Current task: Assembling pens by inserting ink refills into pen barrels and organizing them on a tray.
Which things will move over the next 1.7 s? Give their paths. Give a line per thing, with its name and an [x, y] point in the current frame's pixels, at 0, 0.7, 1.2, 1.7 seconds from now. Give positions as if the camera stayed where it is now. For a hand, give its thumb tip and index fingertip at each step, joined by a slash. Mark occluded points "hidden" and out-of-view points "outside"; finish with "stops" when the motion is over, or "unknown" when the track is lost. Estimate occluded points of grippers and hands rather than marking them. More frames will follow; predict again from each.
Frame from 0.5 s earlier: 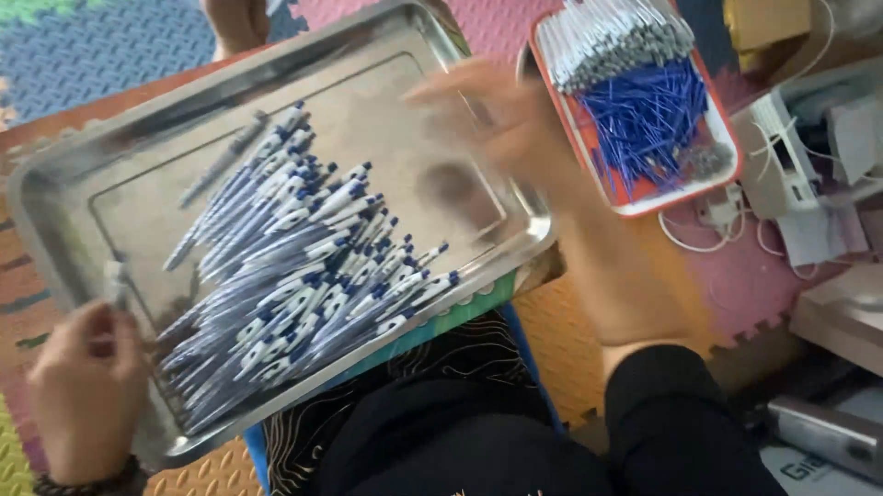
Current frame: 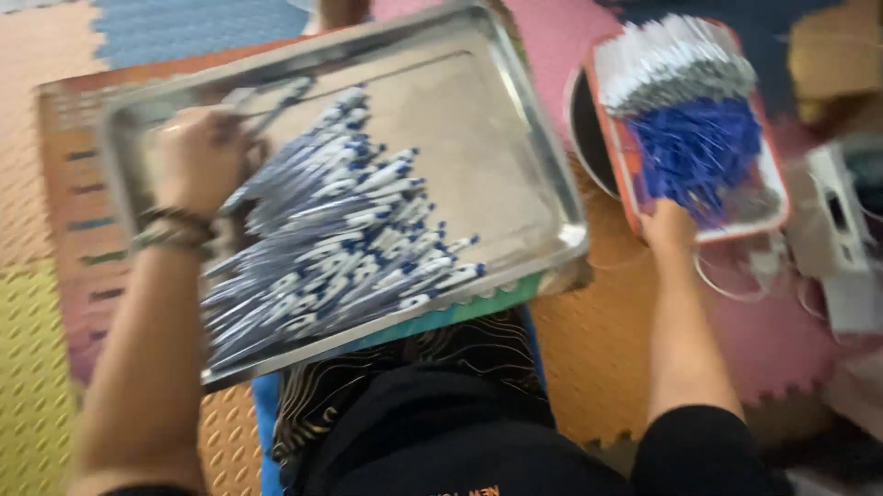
white pen barrel with blue clicker: [228, 106] [314, 125] [276, 95] [281, 119]
blue ink refill: hidden [619, 145] [334, 91] [364, 131]
left hand: [250, 132]/[240, 121] [313, 137]/[317, 129] [276, 110]/[282, 95] [302, 119]/[311, 132]
right hand: [641, 216]/[647, 213] [609, 103]/[616, 87] [349, 118]/[338, 90] [368, 127]/[336, 126]

